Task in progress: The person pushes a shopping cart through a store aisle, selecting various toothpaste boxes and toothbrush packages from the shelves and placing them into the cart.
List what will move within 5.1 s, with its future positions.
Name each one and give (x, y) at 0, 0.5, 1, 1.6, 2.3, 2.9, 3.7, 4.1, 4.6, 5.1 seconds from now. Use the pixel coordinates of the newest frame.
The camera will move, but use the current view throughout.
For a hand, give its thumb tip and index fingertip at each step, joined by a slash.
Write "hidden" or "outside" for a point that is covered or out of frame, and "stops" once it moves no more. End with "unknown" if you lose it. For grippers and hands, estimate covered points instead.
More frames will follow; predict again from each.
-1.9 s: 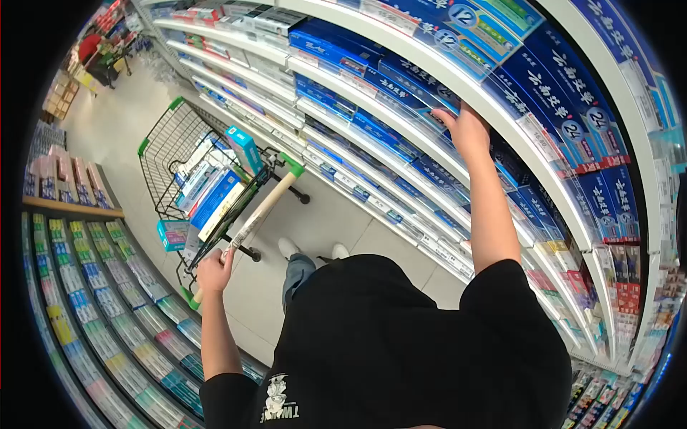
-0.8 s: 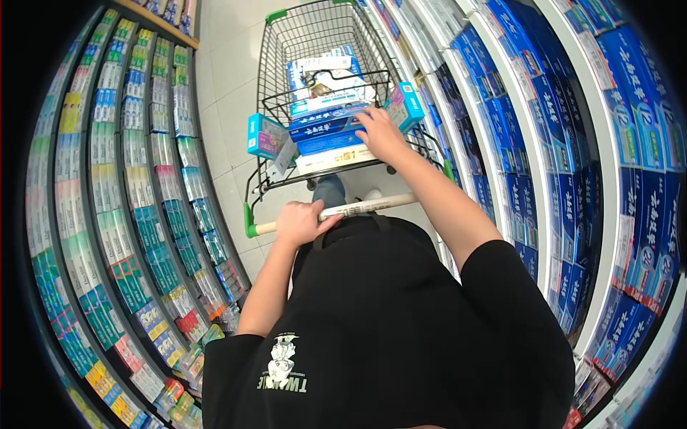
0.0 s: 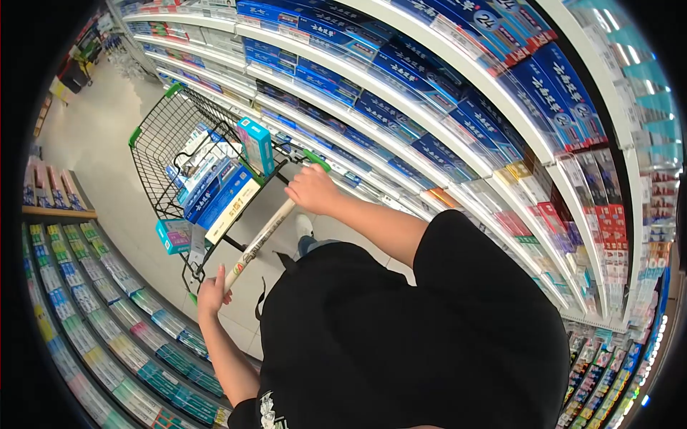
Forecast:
shopping cart with green trim: (209, 180) (238, 224) (273, 232) (300, 238) (343, 281) (364, 292) (370, 266) stops
white and gold toothpaste box: (526, 184) (526, 184) (526, 184) (534, 178) (410, 241) (387, 247) (397, 249) stops
left hand: (221, 265)/(228, 293) (248, 289)/(253, 312) (283, 311)/(284, 329) (309, 325)/(303, 337) (381, 340)/(366, 355) (403, 347)/(384, 360) (399, 349)/(383, 360) stops
right hand: (288, 191)/(298, 194) (329, 221)/(335, 192) (525, 192)/(545, 184) (534, 200)/(548, 195) (432, 252)/(427, 229) (399, 263)/(392, 246) (540, 198)/(552, 187) (541, 199)/(550, 186) (528, 171)/(540, 151) (526, 168)/(538, 148)

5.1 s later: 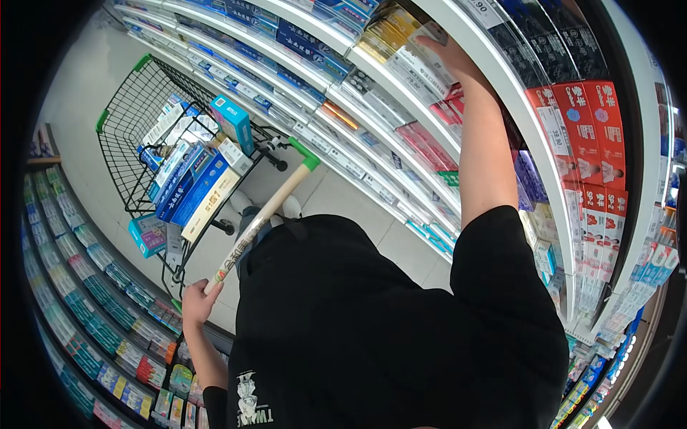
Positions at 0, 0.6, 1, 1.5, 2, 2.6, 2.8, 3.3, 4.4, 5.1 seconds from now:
shopping cart with green trim: (187, 163) (186, 167) (183, 166) (142, 221) (155, 202) (169, 184) (182, 175) (193, 173) (251, 253) (277, 285)
red toothpaste box: (483, 107) (489, 112) (476, 106) (285, 208) (140, 255) (162, 232) (262, 291) stops
purple toothpaste box: (529, 177) (529, 177) (529, 177) (529, 177) (529, 177) (529, 177) (529, 177) (529, 177) (524, 182) (438, 226)
left hand: (220, 285)/(207, 297) (219, 284)/(208, 296) (222, 284)/(209, 292) (262, 266)/(223, 217) (151, 276)/(140, 276) (176, 255)/(156, 259) (185, 268)/(188, 277) (189, 263)/(192, 272) (308, 329)/(289, 336) (325, 339)/(321, 343)
right hand: (416, 39)/(442, 16) (438, 62)/(463, 51) (467, 128)/(492, 109) (278, 229)/(245, 222) (256, 197)/(240, 182) (270, 190)/(282, 188) (270, 193)/(281, 187) (272, 191)/(282, 189) (502, 189)/(528, 182) (429, 244)/(442, 230)

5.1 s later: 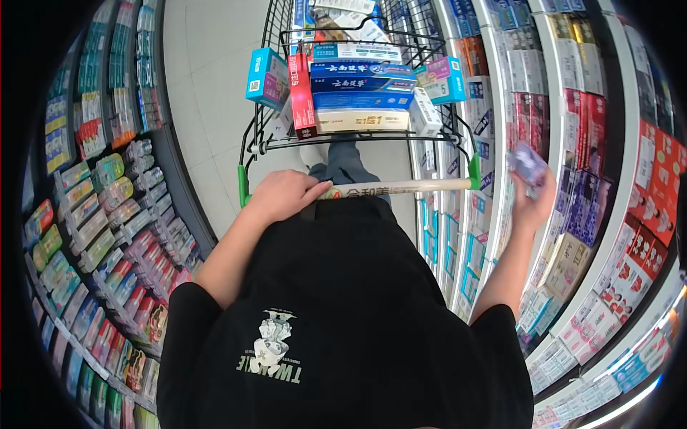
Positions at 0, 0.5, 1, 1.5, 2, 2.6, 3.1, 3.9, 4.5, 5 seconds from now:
shopping cart with green trim: (356, 70) (351, 72) (364, 52) (393, 70) (392, 100) (394, 170) (344, 244) (324, 311) (289, 348) (271, 349)
purple toothpaste box: (528, 166) (377, 74) (365, 47) stops
left hand: (327, 186)/(309, 195) (322, 184)/(299, 195) (322, 170)/(299, 182) (323, 172)/(297, 185) (320, 191)/(295, 197) (327, 248)/(311, 255) (311, 290)/(307, 290) (341, 359)/(340, 357) (338, 362)/(341, 358) (261, 407)/(260, 406)
right hand: (513, 173)/(541, 163) (390, 86)/(386, 49) (404, 124)/(410, 121) (412, 165)/(417, 176) (403, 185)/(407, 193) (409, 235)/(417, 232) (384, 291)/(390, 277) (318, 324)/(319, 317) (278, 355)/(282, 347) (272, 353)/(274, 347)

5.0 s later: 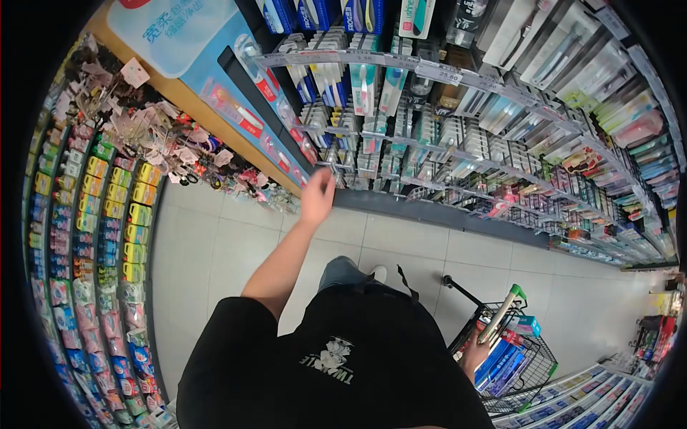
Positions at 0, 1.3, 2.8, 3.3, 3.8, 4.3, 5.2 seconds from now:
shopping cart with green trim: (507, 354) (449, 329) (406, 326) (412, 329) (420, 326) (437, 323) (478, 302)
blue, white and yellow toothbrush pack: (304, 83) (335, 156) (377, 319) (386, 323) (460, 316) stops
left hand: (333, 178)/(329, 172) (326, 159)/(329, 163) (335, 284)/(329, 279) (342, 286)/(335, 281) (352, 287)/(346, 282) (387, 294)/(381, 286) (451, 110)/(446, 98)
right hand: (475, 332)/(478, 337) (379, 298)/(384, 312) (373, 349)/(383, 349) (380, 356)/(392, 358) (368, 362)/(379, 366) (375, 348)/(367, 357) (412, 342)/(401, 350)

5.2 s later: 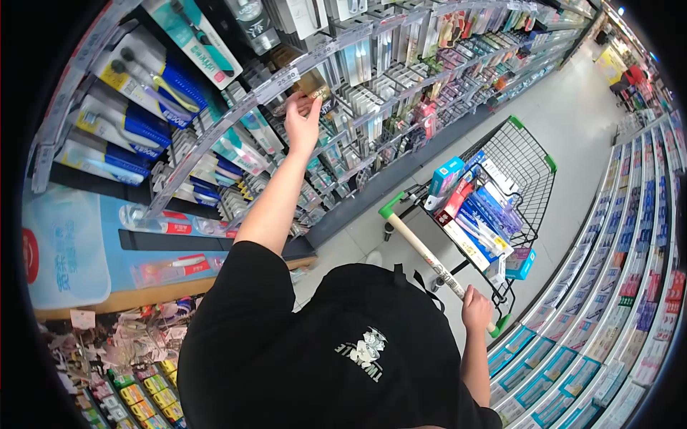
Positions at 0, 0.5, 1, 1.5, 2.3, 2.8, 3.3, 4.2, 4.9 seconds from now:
shopping cart with green trim: (485, 209) (492, 202) (492, 208) (495, 209) (513, 178) (530, 159) (535, 152) (541, 149) (547, 151)
gold and black toothbrush pack: (309, 86) (350, 121) (490, 225) (546, 148) stops
red and cream cartoon toothbrush pack: hidden hidden hidden hidden (454, 26) (454, 26) (447, 25) (510, 101) (529, 169)
left hand: (317, 99)/(305, 94) (351, 135)/(348, 126) (476, 226)/(488, 210) (465, 208)/(468, 202) (460, 183)/(448, 186) (479, 152)/(471, 153) (449, 31)/(434, 26) (503, 98)/(502, 102) (525, 172)/(522, 177)
right hand: (470, 287)/(469, 300) (468, 288)/(467, 298) (468, 288)/(467, 301) (469, 287)/(469, 301) (493, 256)/(490, 272) (512, 228)/(511, 243) (524, 213)/(525, 228) (530, 205)/(531, 220) (532, 202)/(530, 218)

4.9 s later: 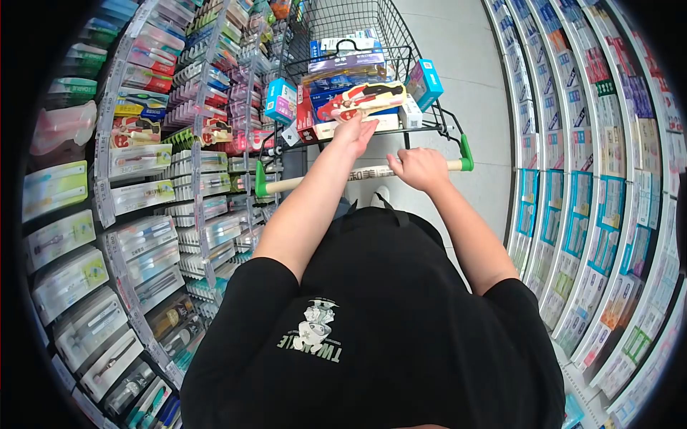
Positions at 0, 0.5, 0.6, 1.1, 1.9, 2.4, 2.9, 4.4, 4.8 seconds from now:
shopping cart with green trim: (352, 75) (351, 74) (349, 74) (343, 67) (336, 16) outside outside outside outside
left hand: (359, 112)/(364, 115) (314, 148)/(304, 159) (304, 158)/(295, 170) (295, 145)/(289, 157) (292, 74)/(285, 88) (306, 35)/(299, 47) (320, 6)/(313, 17) outside outside
right hand: (390, 158)/(407, 167) (389, 158)/(407, 168) (389, 159)/(407, 168) (385, 146)/(403, 154) (376, 77)/(394, 90) (386, 38)/(401, 51) (395, 12)/(409, 24) outside outside

